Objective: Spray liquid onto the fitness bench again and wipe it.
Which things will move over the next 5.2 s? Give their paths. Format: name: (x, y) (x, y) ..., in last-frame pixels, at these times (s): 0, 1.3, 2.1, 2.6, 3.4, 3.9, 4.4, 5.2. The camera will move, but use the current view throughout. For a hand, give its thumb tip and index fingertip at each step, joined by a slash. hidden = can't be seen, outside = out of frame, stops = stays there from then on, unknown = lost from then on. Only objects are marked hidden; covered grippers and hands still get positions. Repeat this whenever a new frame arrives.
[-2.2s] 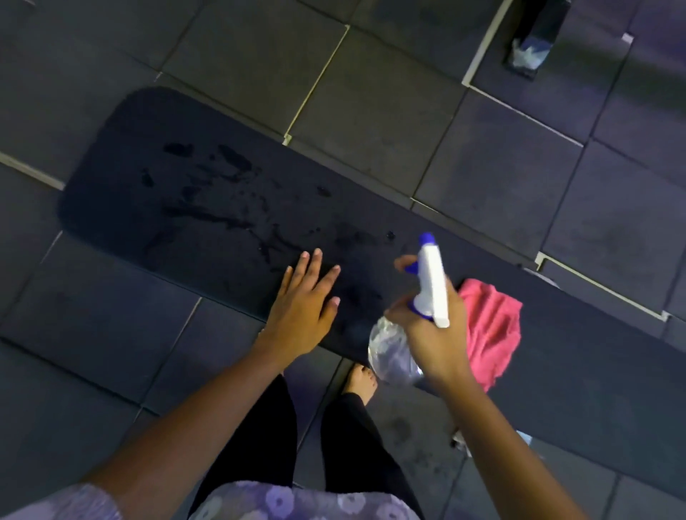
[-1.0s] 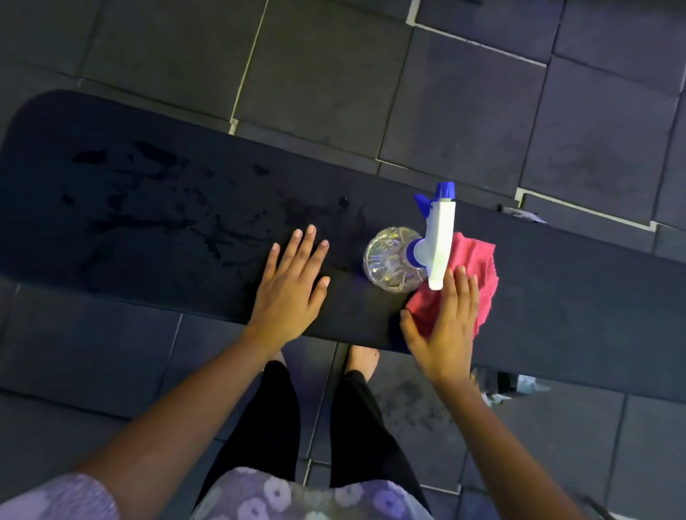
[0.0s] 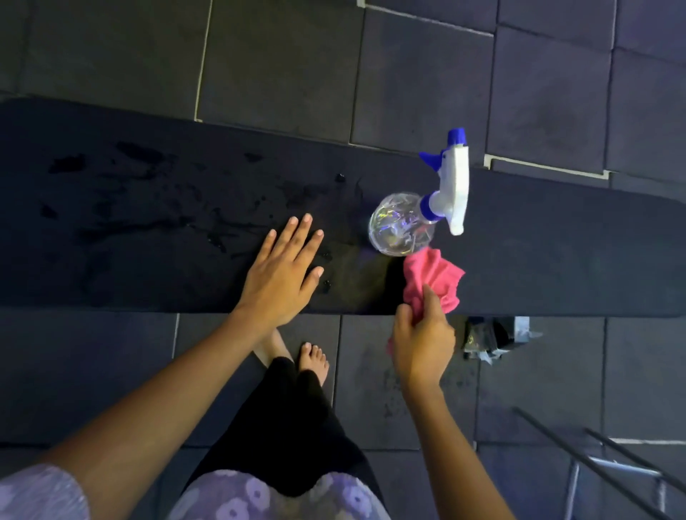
pink towel: (431, 282) (304, 239) (343, 199) (359, 202) (329, 251) (345, 256) (303, 253) (336, 199)
left hand: (317, 268)/(315, 231) (214, 257)/(219, 223) (219, 222)/(216, 186) (236, 217)/(234, 180) (248, 224)/(232, 180) stops
right hand: (407, 306)/(418, 287) (274, 249)/(279, 206) (340, 168)/(366, 145) (359, 169)/(387, 147) (310, 251)/(319, 213) (334, 241)/(364, 211) (289, 249)/(304, 207) (320, 166)/(349, 138)

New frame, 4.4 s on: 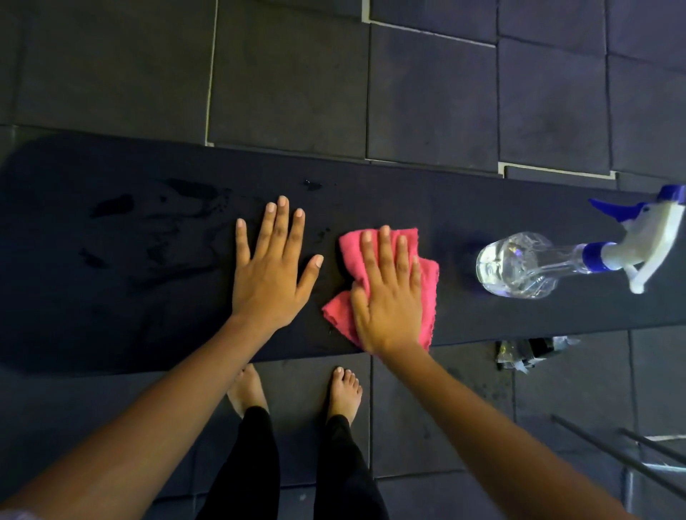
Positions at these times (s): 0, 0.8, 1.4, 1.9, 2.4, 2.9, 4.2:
pink towel: (384, 287) (406, 224) (397, 220) (372, 206) (301, 200) (234, 195) (143, 191)
left hand: (317, 255)/(295, 210) (315, 257)/(294, 212) (300, 258)/(283, 213) (210, 247)/(208, 205) (180, 241)/(167, 201) (122, 248)/(109, 205) (68, 277)/(52, 239)
right hand: (361, 282)/(372, 235) (384, 189)/(413, 159) (377, 187)/(409, 157) (359, 172)/(387, 144) (275, 165)/(296, 129) (194, 164)/(212, 121) (81, 184)/(80, 135)

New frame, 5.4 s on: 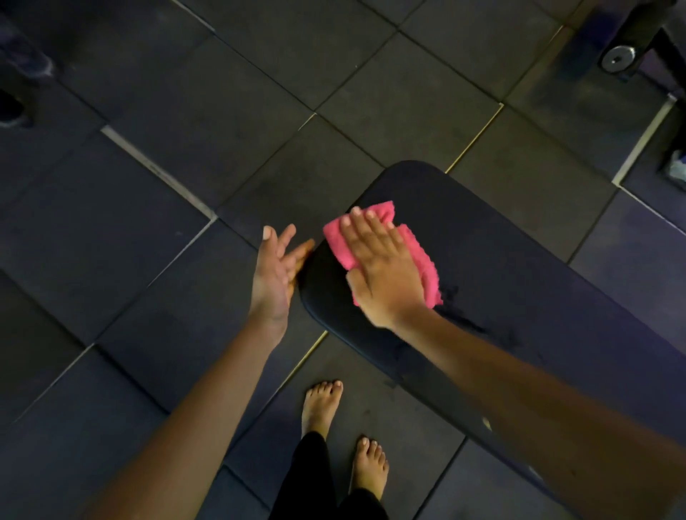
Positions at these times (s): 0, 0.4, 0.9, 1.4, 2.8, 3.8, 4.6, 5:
pink towel: (382, 257) (365, 300) (460, 343) (449, 306) (534, 377) (576, 430) (575, 467) (550, 440)
left hand: (269, 230)/(296, 224) (298, 237)/(316, 230) (356, 271)/(349, 240) (409, 310)/(397, 266) (496, 387)/(476, 337) (509, 407)/(501, 353) (516, 412)/(503, 359) (484, 407)/(475, 359)
right hand: (350, 264)/(347, 219) (333, 325)/(310, 286) (463, 325)/(436, 279) (432, 288)/(453, 249) (532, 372)/(548, 333) (550, 442)/(558, 387) (540, 472)/(558, 422) (514, 446)/(533, 392)

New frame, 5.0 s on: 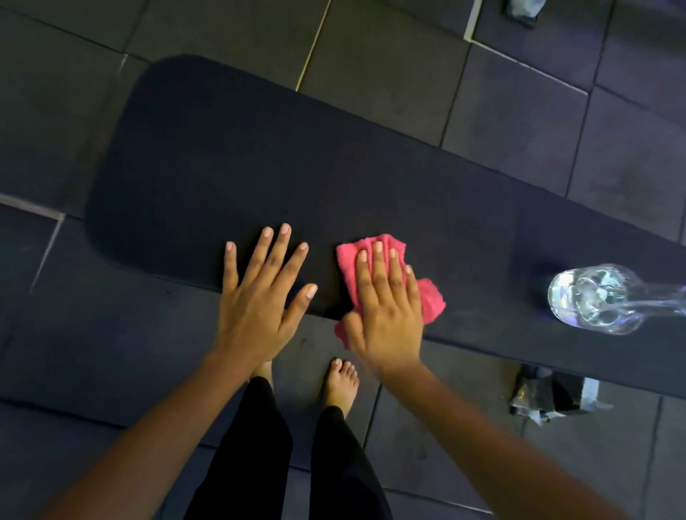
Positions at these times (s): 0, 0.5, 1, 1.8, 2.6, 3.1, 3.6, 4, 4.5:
pink towel: (384, 287) (364, 263) (371, 260) (283, 222) (238, 216) (239, 229) (233, 223) (258, 250) (270, 266)
left hand: (311, 283)/(301, 244) (328, 246)/(320, 201) (395, 288)/(394, 238) (289, 228)/(262, 182) (240, 220)/(212, 181) (261, 248)/(233, 208) (234, 237)/(228, 196) (273, 286)/(265, 239) (233, 244)/(231, 216)
right hand: (353, 305)/(364, 253) (407, 245)/(403, 201) (455, 228)/(467, 203) (386, 221)/(403, 188) (362, 206)/(393, 173) (360, 204)/(392, 173) (361, 206)/(394, 173) (360, 207)/(392, 173) (276, 268)/(307, 261)

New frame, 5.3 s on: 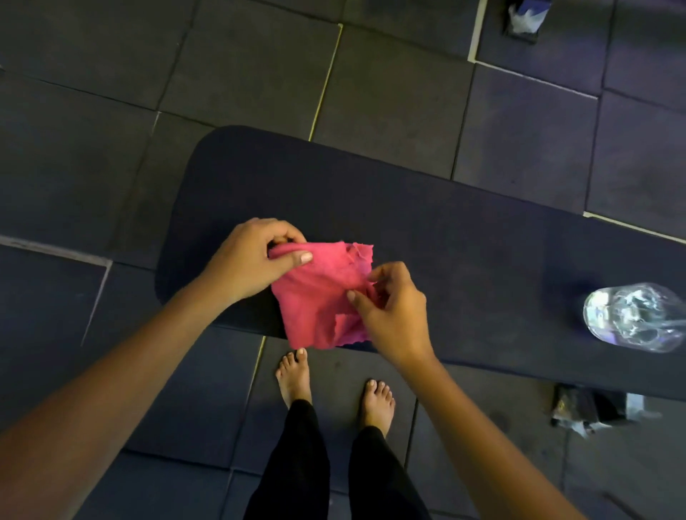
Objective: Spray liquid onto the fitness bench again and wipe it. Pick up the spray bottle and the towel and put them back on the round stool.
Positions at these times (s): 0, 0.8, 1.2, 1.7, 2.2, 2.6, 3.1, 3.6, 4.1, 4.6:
clear spray bottle with white and blue nozzle: (654, 319) (654, 319) (654, 319) (654, 319) (654, 319) (627, 301) outside outside outside outside
pink towel: (324, 294) (326, 285) (325, 292) (354, 325) (574, 380) (684, 450) outside hidden hidden hidden
left hand: (308, 256)/(304, 246) (277, 231)/(277, 213) (278, 241)/(281, 223) (305, 260)/(310, 244) (500, 309)/(507, 295) outside outside unknown
right hand: (350, 294)/(369, 282) (281, 334)/(299, 256) (292, 342)/(290, 277) (339, 354)/(323, 331) (568, 389)/(553, 362) (675, 442)/(678, 450) outside unknown

